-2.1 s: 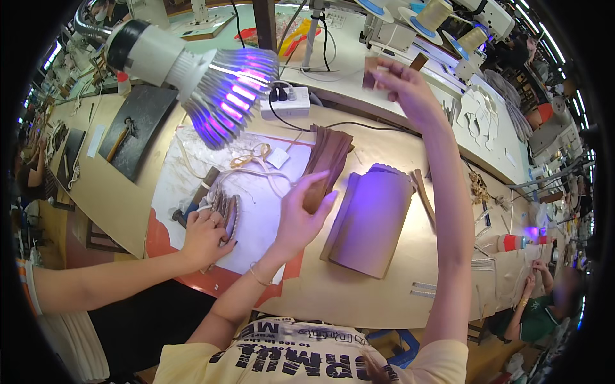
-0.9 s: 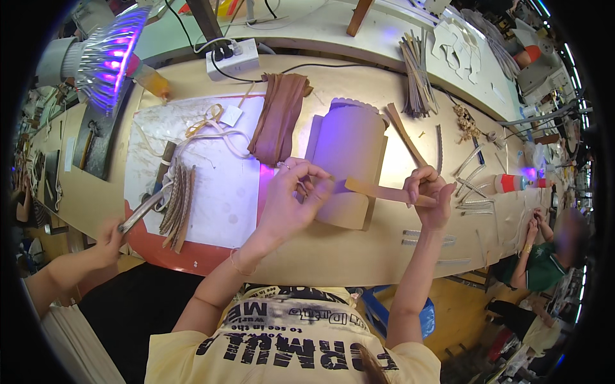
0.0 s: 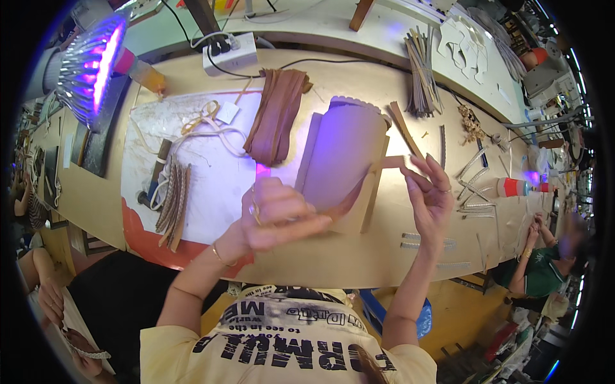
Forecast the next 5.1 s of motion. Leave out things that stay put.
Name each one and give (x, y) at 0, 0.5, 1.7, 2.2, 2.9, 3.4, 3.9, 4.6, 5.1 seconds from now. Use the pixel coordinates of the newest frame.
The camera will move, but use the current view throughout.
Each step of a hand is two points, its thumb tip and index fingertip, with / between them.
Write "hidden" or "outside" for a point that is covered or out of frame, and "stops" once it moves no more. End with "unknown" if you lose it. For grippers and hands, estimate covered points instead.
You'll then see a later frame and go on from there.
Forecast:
brown leather strip: (365, 180) (345, 226) (345, 163) (353, 165) stops
silver braided strip: (415, 236) (415, 236) (415, 236) (415, 236) (431, 240) (441, 230) (460, 240) (158, 131) (284, 100)
left hand: (313, 220)/(324, 217) (327, 232)/(334, 233) (314, 162)/(324, 157) (315, 160)/(329, 155) (263, 147)/(263, 127) (391, 277)/(411, 260) (383, 228)/(390, 201) (225, 108)/(229, 98) (279, 139)/(272, 119)
right hand: (408, 183)/(421, 154) (347, 229)/(346, 210) (368, 161)/(374, 149) (373, 168)/(379, 161) (421, 241)/(425, 231) (429, 229)/(433, 215) (436, 205)/(424, 185) (241, 109)/(241, 100) (318, 112)/(324, 116)

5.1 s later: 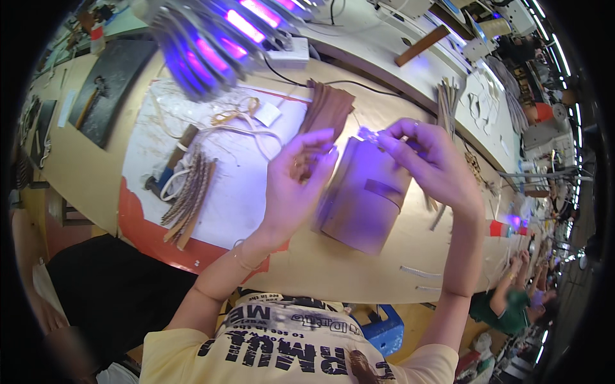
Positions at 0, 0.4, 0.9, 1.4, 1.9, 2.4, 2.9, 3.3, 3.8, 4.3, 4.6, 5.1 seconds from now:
silver braided strip: (399, 146) (368, 179) (367, 174) (367, 177) (369, 179) (369, 179) (369, 179) (370, 180) (371, 181) (372, 181) (375, 186) hidden
left hand: (336, 161)/(332, 139) (361, 200)/(361, 186) (373, 195)/(371, 187) (366, 187)/(358, 166) (367, 186)/(353, 164) (367, 186)/(352, 166) (367, 186)/(354, 167) (362, 178)/(354, 165) (366, 179)/(356, 163) (363, 179)/(356, 165) (368, 181)/(363, 170) (381, 153)/(376, 143)
right hand: (383, 147)/(382, 150) (384, 184)/(383, 186) (388, 178)/(387, 179) (386, 181)/(385, 183) (387, 183)/(385, 183) (385, 183)/(384, 185) (385, 185)/(384, 186) (383, 184)/(382, 186) (380, 186)/(381, 188) (385, 187)/(391, 180) (402, 192)/(401, 177) (409, 170)/(406, 150)

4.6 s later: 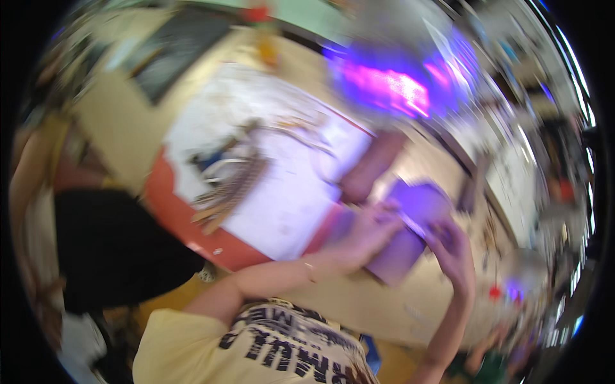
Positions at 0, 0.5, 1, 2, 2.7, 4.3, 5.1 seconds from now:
silver braided strip: (414, 227) hidden hidden (425, 210) (420, 214) (421, 217) (408, 219)
left hand: (401, 220)/(398, 208) (417, 197)/(413, 187) (410, 190)/(408, 181) (411, 200)/(409, 191) (407, 204)/(405, 194) (407, 207)/(405, 199) (392, 208)/(390, 198)
right hand: (428, 237)/(431, 223) (438, 219)/(439, 200) (440, 206)/(439, 191) (436, 217)/(440, 204) (433, 220)/(438, 206) (434, 223)/(439, 208) (421, 228)/(429, 214)

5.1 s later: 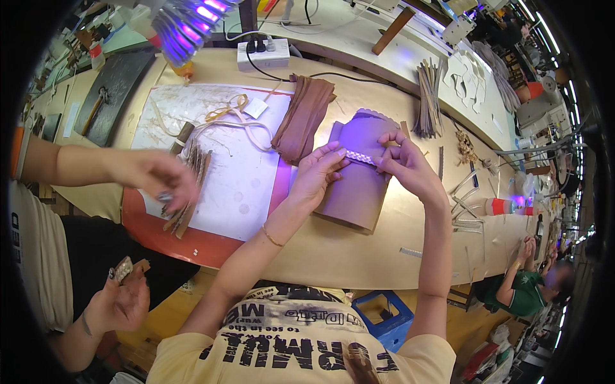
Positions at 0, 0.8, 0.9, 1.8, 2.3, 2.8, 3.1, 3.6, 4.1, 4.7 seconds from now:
brown leather strip: (361, 163) (359, 168) (358, 168) (359, 168) (369, 169) (373, 172) (371, 173) (366, 174) (370, 179) (371, 186)
silver braided strip: (360, 157) (359, 163) (358, 163) (359, 163) (370, 164) (375, 167) (373, 169) (368, 169) (372, 175) (373, 181)
left hand: (340, 153)/(338, 146) (339, 156)/(336, 148) (338, 156)/(335, 149) (338, 159)/(331, 149) (362, 192)/(362, 159) (355, 187)/(360, 159) (350, 185)/(359, 159) (348, 186)/(356, 159) (359, 205)/(362, 165) (356, 206)/(359, 165)
right hand: (375, 160)/(380, 145) (377, 167)/(380, 148) (377, 166)/(380, 148) (376, 165)/(385, 149) (378, 164)/(385, 150) (391, 172)/(398, 159) (389, 176)/(395, 165) (381, 177)/(392, 172) (381, 176)/(392, 161) (389, 189)/(398, 179)

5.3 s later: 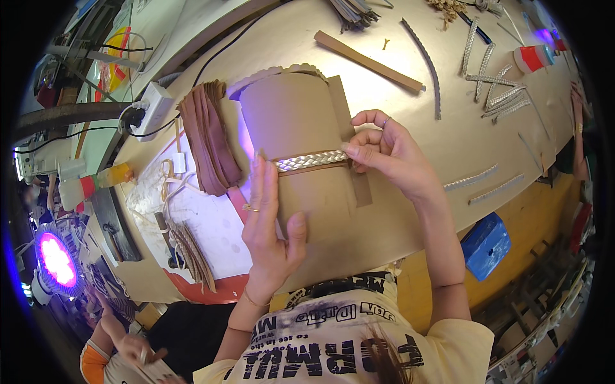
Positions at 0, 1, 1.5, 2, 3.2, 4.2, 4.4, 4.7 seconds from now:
brown leather strip: (311, 169) (305, 172) (314, 166) (295, 169) hidden hidden hidden hidden
silver braided strip: (311, 160) (305, 164) (314, 157) (294, 160) (284, 141) (190, 269) (206, 267) hidden
left hand: (298, 207)/(267, 161) (295, 210)/(265, 164) (307, 212)/(271, 161) (299, 216)/(255, 156) (273, 170)/(269, 143) (154, 256)/(158, 242) (181, 246)/(180, 236) (194, 225)/(183, 218)
right hand: (346, 149)/(353, 124) (338, 153)/(354, 144) (316, 227)/(335, 164) (306, 209)/(341, 141) (303, 159)/(297, 129) (243, 288)/(244, 274) (242, 303)/(241, 287) (275, 270)/(276, 254)

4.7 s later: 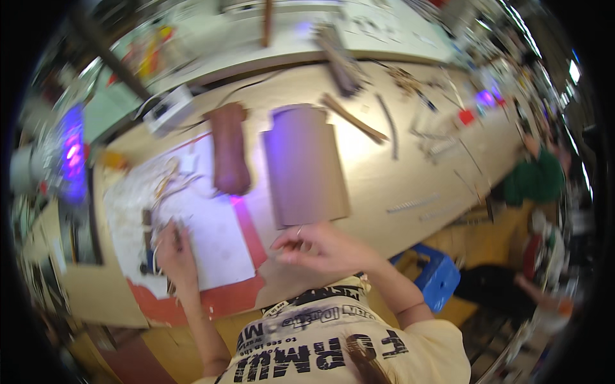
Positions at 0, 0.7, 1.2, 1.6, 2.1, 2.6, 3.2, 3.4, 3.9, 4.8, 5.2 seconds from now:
silver braided strip: (413, 204) (409, 205) (394, 180) (337, 161) (271, 170) (248, 156) (337, 127) (334, 121) (278, 102) (277, 126) (366, 142)
brown leather strip: hidden hidden hidden hidden hidden hidden hidden hidden (233, 133) (319, 292) (318, 187)
left hand: (181, 230)/(172, 221) (310, 221)/(313, 198) (303, 230)/(314, 210) (311, 242)/(309, 206) (223, 165)/(226, 153) (234, 171)/(229, 157) (239, 106)/(226, 102) (235, 109)/(229, 102) (225, 120)/(226, 112) (302, 298)/(302, 289) (303, 193)/(300, 188)
right hand: (285, 257)/(280, 247) (410, 210)/(406, 197) (392, 179)/(382, 175) (333, 164)/(316, 159) (263, 170)/(252, 174) (257, 156)/(258, 154) (339, 129)/(344, 132) (330, 120)/(336, 124) (266, 104)/(271, 108) (264, 133)/(242, 134) (344, 144)/(336, 134)

